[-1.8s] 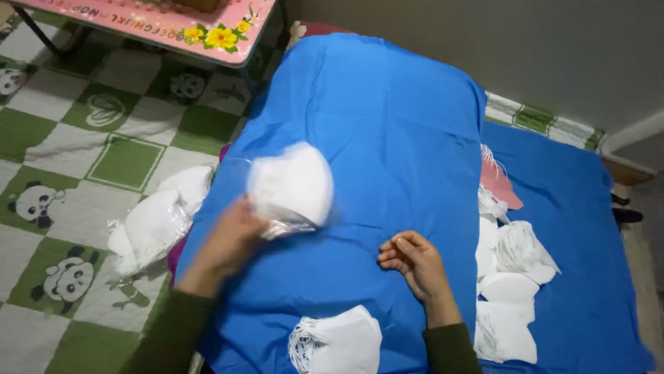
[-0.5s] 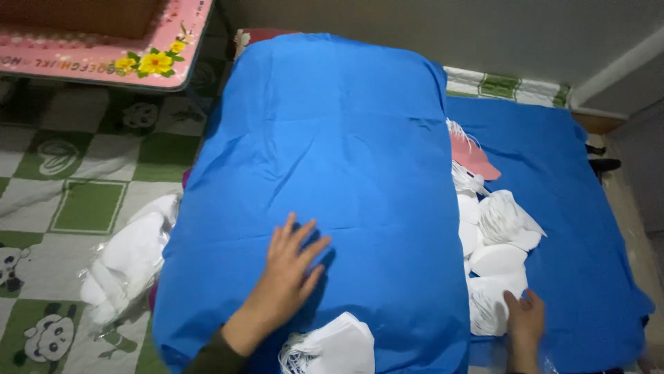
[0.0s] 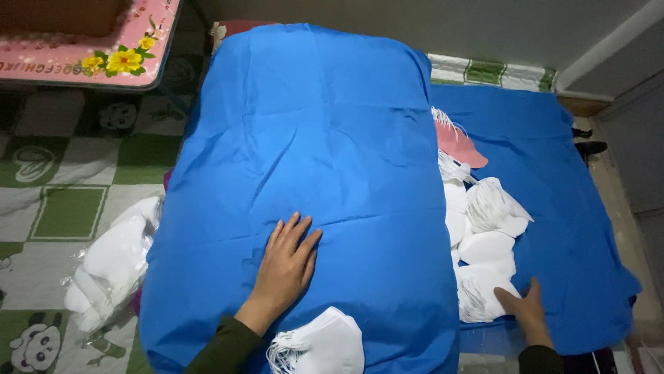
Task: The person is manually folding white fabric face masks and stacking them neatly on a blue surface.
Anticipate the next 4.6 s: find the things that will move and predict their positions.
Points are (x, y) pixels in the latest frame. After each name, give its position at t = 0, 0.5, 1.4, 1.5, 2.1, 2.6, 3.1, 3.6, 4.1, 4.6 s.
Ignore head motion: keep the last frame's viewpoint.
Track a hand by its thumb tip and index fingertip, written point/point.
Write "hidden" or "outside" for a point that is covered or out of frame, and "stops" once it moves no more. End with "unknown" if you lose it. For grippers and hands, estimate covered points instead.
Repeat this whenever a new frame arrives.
stack of white face masks: (486, 292) (481, 292) (481, 293) (481, 294) (509, 272) (340, 293) (306, 312) (311, 316) stops
white face mask: hidden hidden hidden hidden hidden hidden hidden (325, 313) (325, 320) (335, 235)
left hand: (315, 252)/(318, 230) (316, 253)/(319, 231) (315, 256)/(317, 235) (314, 257)/(317, 236) (311, 258)/(315, 235) (323, 321)/(319, 241) (318, 338)/(328, 315) (309, 304)/(313, 277) (312, 304)/(314, 285) (317, 224)/(314, 211)
right hand: (495, 290)/(535, 281) (484, 290)/(509, 288) (473, 295)/(496, 276) (473, 296)/(497, 280) (516, 287)/(551, 275) (365, 304)/(369, 268) (371, 284)/(361, 264) (337, 319)/(351, 280) (340, 320)/(344, 311) (357, 255)/(368, 223)

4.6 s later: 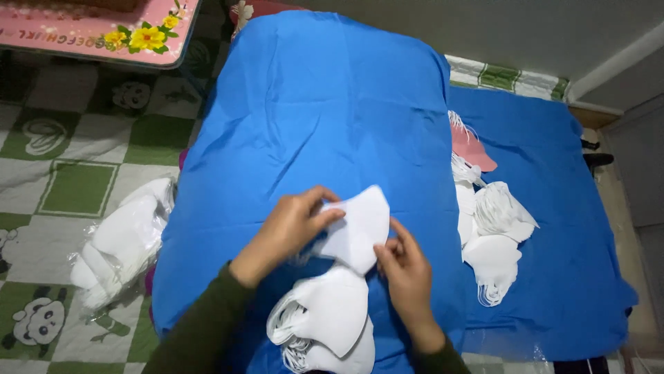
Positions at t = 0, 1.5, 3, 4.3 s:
white face mask: (355, 229) (351, 206) hidden hidden
white face mask: hidden (345, 301) (345, 205) (345, 205)
left hand: (341, 216)/(337, 204) (336, 305)/(339, 289) (307, 206)/(309, 185) (337, 333)/(347, 295)
right hand: (376, 250)/(387, 220) (352, 317)/(367, 285) (371, 204)/(367, 184) (374, 300)/(376, 280)

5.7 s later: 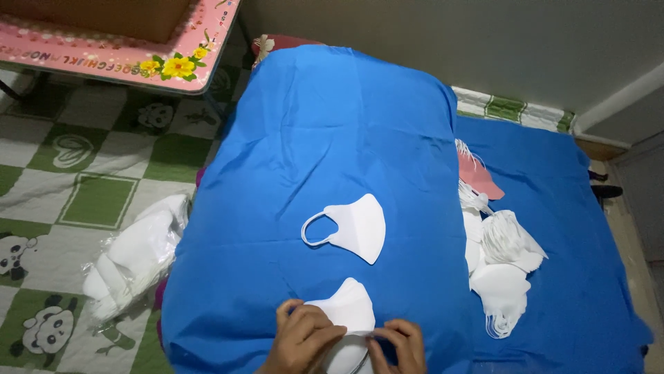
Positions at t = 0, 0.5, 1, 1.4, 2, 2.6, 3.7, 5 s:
white face mask: (348, 349) (350, 345) (374, 264) (359, 227) (351, 228) (358, 228) (358, 228) hidden
white face mask: hidden hidden hidden (340, 327) (340, 327) (340, 327) (349, 346) (355, 227)
left hand: (342, 340)/(342, 332) (340, 330)/(344, 321) (330, 253)/(334, 231) (321, 214)/(326, 200) (313, 221)/(319, 211) (325, 288)/(321, 275) (344, 339)/(338, 328) (314, 222)/(319, 208)
right hand: (368, 345)/(375, 336) (376, 347)/(378, 333) (407, 274)/(415, 252) (389, 228)/(391, 211) (377, 232)/(375, 216) (394, 288)/(396, 271) (378, 351)/(378, 340) (377, 226)/(377, 209)

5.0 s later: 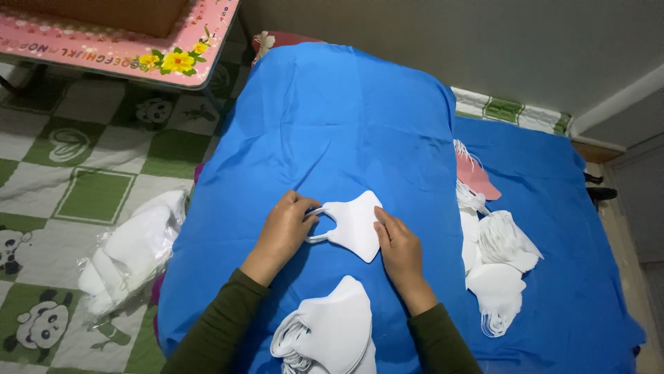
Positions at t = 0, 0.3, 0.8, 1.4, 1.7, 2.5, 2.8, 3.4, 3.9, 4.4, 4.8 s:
white face mask: (337, 323) (337, 323) (337, 323) (337, 323) (344, 324) (343, 346) (338, 332) (366, 231) (356, 226) stops
left hand: (313, 219)/(318, 205) (311, 219)/(317, 208) (318, 261)/(316, 246) (344, 326)/(343, 306) (340, 323)/(340, 312) (340, 330)/(338, 325) (332, 304)/(334, 300) (317, 223)/(321, 210) (315, 218)/(318, 204) (311, 221)/(316, 210) (325, 272)/(321, 246)
right hand: (376, 224)/(375, 207) (375, 225)/(373, 212) (389, 261)/(396, 238) (358, 335)/(368, 306) (357, 336)/(367, 306) (363, 339)/(364, 331) (364, 341)/(368, 316) (392, 238)/(403, 212) (382, 229)/(389, 209) (376, 232)/(377, 215) (387, 258)/(397, 234)

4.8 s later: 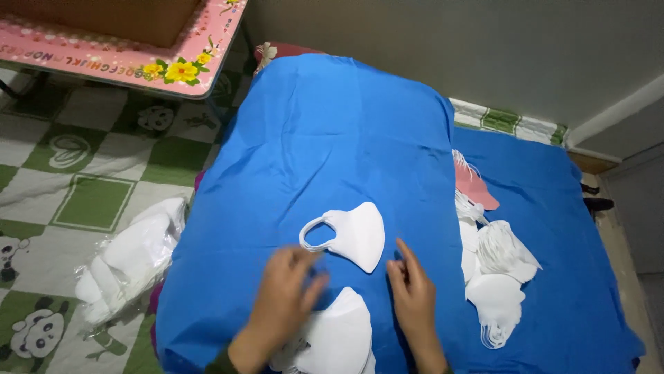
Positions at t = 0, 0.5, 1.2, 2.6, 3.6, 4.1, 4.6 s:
white face mask: (339, 332) (339, 332) (346, 356) (360, 232) (352, 236) (358, 236) (358, 236)
left hand: (326, 280)/(323, 253) (349, 335)/(348, 314) (340, 344)/(332, 339) (318, 224)/(322, 210) (314, 231)/(320, 218) (328, 271)/(320, 243) (347, 335)/(358, 308)
right hand: (388, 266)/(398, 242) (363, 345)/(371, 319) (361, 359)/(364, 347) (387, 233)/(393, 214) (377, 241)/(374, 224) (388, 297)/(393, 276) (369, 325)/(375, 303)

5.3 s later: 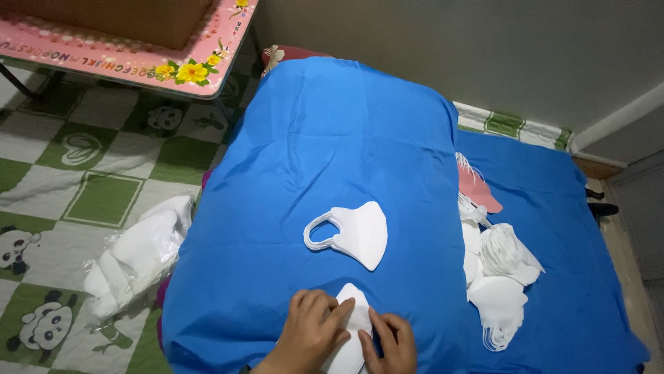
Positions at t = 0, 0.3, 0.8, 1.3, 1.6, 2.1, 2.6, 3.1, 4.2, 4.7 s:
white face mask: (348, 331) (347, 343) (344, 338) (371, 297) (375, 245) (362, 231) stops
left hand: (350, 331)/(354, 304) (351, 330)/(351, 319) (346, 313)/(347, 312) (327, 286)/(335, 265) (326, 219)/(330, 209) (322, 218)/(326, 205) (317, 223)/(326, 212) (324, 229)/(314, 203) (347, 324)/(352, 304) (349, 323)/(353, 307)
right hand: (359, 337)/(369, 315) (365, 340)/(367, 334) (367, 351)/(373, 325) (398, 313)/(415, 284) (400, 257)/(412, 230) (387, 235)/(390, 215) (380, 240)/(381, 223) (389, 242)/(389, 222) (359, 341)/(369, 314) (358, 341)/(367, 314)

